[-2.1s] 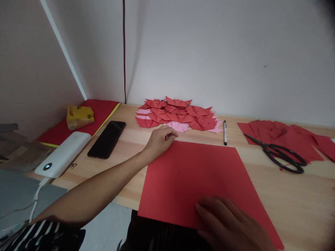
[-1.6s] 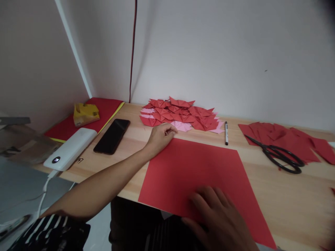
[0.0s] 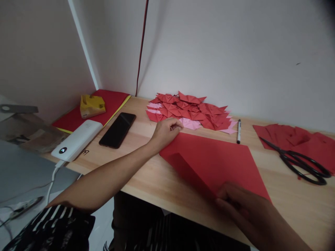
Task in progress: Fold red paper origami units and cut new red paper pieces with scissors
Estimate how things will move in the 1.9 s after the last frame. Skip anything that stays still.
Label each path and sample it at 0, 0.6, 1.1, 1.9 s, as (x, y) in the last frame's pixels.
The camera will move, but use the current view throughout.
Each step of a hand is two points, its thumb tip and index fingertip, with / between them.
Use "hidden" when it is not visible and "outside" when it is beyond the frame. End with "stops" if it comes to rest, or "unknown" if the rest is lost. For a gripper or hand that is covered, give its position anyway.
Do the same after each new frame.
red paper sheet: (215, 169) (207, 175) (206, 173) (214, 164)
left hand: (177, 129)/(183, 129) (178, 128)/(183, 129) (177, 130)/(182, 130) (186, 126)/(187, 129)
right hand: (218, 196)/(225, 211) (215, 201)/(231, 213) (199, 206)/(195, 200) (220, 176)/(222, 182)

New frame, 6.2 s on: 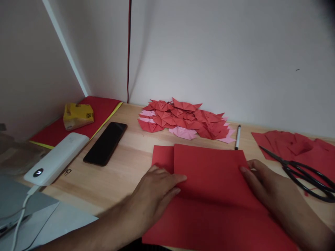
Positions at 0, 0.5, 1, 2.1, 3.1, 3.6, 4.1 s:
left hand: (179, 190)/(188, 180) (179, 185)/(187, 179) (178, 184)/(185, 177) (175, 187)/(185, 183) (222, 202)/(230, 181) (220, 206)/(236, 188) (221, 204)/(236, 188)
right hand: (241, 169)/(246, 174) (242, 171)/(246, 175) (242, 169)/(246, 175) (240, 167)/(244, 170) (240, 166)/(244, 169) (240, 165)/(243, 170) (242, 169)/(236, 172)

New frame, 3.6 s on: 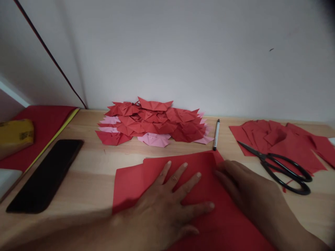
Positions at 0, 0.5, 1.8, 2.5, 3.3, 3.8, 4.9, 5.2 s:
red paper sheet: (194, 192) (195, 193) (193, 195) (206, 224) (197, 219) (191, 228) (192, 183) (188, 180)
left hand: (198, 233)/(215, 207) (199, 233)/(215, 206) (201, 234)/(207, 204) (191, 224)/(203, 191) outside/(220, 243) outside (126, 138)/(157, 134) (160, 167)/(171, 169)
right hand: (218, 173)/(222, 176) (219, 181)/(214, 184) (195, 202)/(184, 169) outside outside/(237, 237) outside/(239, 245) (222, 163)/(203, 159) (209, 161)/(196, 153)

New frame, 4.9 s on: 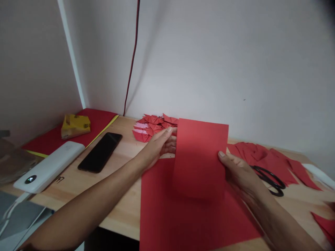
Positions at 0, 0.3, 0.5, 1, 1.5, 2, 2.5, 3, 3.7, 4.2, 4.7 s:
red paper sheet: (201, 159) (197, 164) (196, 165) (197, 177) (191, 186) (192, 188) (192, 188) (190, 192) (180, 197) (177, 195) (175, 178)
left hand: (173, 127)/(184, 130) (184, 148)/(189, 152) (183, 149)/(185, 153) (186, 156)/(182, 163) (185, 153)/(183, 158) (186, 154)/(185, 159) (183, 149)/(184, 153) (179, 152)/(184, 151) (185, 163)/(186, 168) (184, 160)/(180, 167) (167, 139)/(160, 145)
right hand: (218, 152)/(207, 152) (211, 156)/(202, 153) (211, 157)/(202, 153) (214, 155)/(208, 154) (213, 155)/(201, 152) (212, 156)/(206, 156) (210, 157)/(203, 156) (205, 161)/(206, 170) (192, 168)/(200, 179) (190, 171)/(201, 182) (196, 168)/(205, 180)

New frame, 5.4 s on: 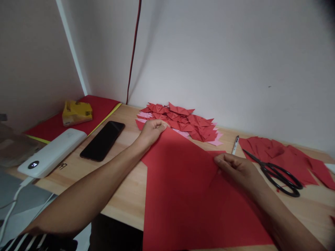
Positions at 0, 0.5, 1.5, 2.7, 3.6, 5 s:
red paper sheet: (181, 167) (182, 168) (186, 165) (179, 199) (180, 171) (181, 173)
left hand: (169, 125)/(168, 129) (167, 126)/(166, 131) (170, 126)/(167, 131) (197, 164)/(196, 169) (170, 126)/(167, 132) (173, 134)/(173, 135)
right hand: (214, 157)/(222, 172) (217, 153)/(224, 171) (223, 151)/(228, 167) (196, 167)/(201, 178) (211, 160)/(222, 173) (215, 158)/(223, 174)

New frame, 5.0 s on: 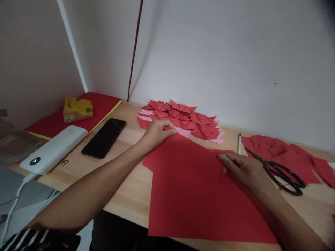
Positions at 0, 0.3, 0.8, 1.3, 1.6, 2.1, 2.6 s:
red paper sheet: (183, 171) (184, 171) (196, 148) (203, 137) (204, 138) stops
left hand: (175, 132)/(175, 133) (175, 132)/(174, 135) (180, 127)/(175, 133) (178, 123)/(176, 114) (177, 127)/(173, 114) (177, 129)/(174, 110) (178, 134)/(178, 111)
right hand: (218, 156)/(226, 172) (220, 155)/(229, 172) (235, 149)/(238, 163) (244, 145)/(244, 160) stops

